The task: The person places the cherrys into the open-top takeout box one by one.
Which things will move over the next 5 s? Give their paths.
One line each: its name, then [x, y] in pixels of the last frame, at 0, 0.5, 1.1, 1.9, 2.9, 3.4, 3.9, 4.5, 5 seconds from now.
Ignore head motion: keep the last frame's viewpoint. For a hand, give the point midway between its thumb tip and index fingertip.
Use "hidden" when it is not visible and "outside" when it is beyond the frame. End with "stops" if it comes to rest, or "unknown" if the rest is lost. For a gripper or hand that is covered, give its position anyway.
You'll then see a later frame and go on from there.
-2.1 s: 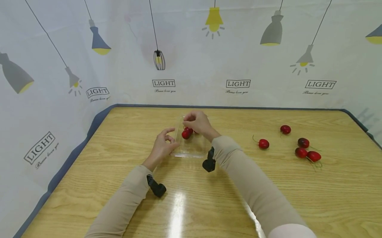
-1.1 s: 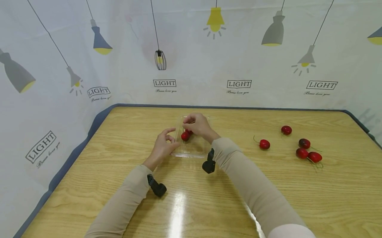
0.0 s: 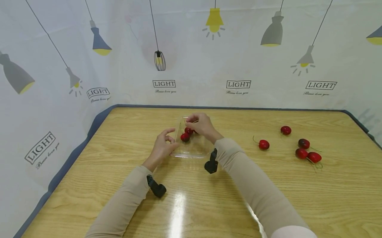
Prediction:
right hand: [187, 123] [191, 122] [198, 120] [211, 124] [226, 131] [232, 135] [249, 133] [268, 133] [284, 137]

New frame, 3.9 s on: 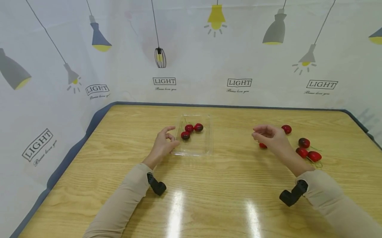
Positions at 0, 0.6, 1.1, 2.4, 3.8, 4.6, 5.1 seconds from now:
right hand: [250, 132] [270, 132] [285, 136] [311, 150] [309, 161] [308, 164] [308, 165]

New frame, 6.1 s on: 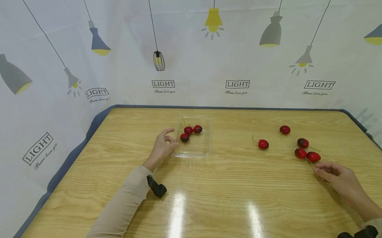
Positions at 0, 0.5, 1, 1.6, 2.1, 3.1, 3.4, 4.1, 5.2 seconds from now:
pair of red cherries: [307, 155] [307, 155] [307, 156] [307, 156] [307, 157] [304, 157] [303, 157] [299, 160] [297, 162]

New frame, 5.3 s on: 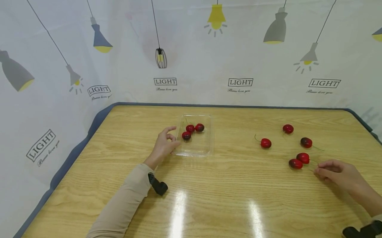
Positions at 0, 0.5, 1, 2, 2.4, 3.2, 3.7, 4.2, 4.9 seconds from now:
pair of red cherries: [300, 161] [301, 159] [300, 162] [302, 165] [300, 163] [297, 160] [293, 158] [287, 156] [280, 156]
right hand: [309, 165] [311, 157] [310, 154] [305, 153] [304, 152] [298, 149] [293, 148] [288, 146] [280, 144]

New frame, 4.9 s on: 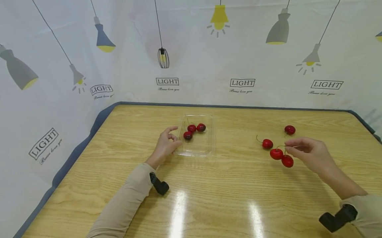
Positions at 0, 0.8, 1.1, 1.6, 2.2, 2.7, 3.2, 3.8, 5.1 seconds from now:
pair of red cherries: [282, 157] [268, 153] [262, 152] [258, 149] [251, 146] [245, 144] [234, 142] [226, 141] [214, 132]
right hand: [282, 145] [267, 141] [262, 139] [259, 136] [253, 133] [247, 131] [236, 130] [226, 128] [214, 120]

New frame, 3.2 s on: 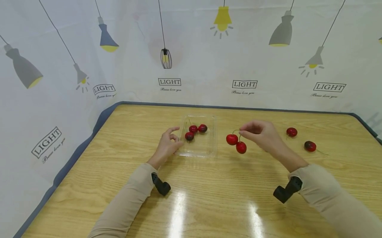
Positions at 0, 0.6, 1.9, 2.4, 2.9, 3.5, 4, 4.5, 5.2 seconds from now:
pair of red cherries: [236, 143] [227, 142] [216, 133] [214, 130] [207, 132] [203, 134] stops
right hand: [238, 132] [228, 129] [216, 121] [214, 118] [208, 117] [204, 121] [202, 122] stops

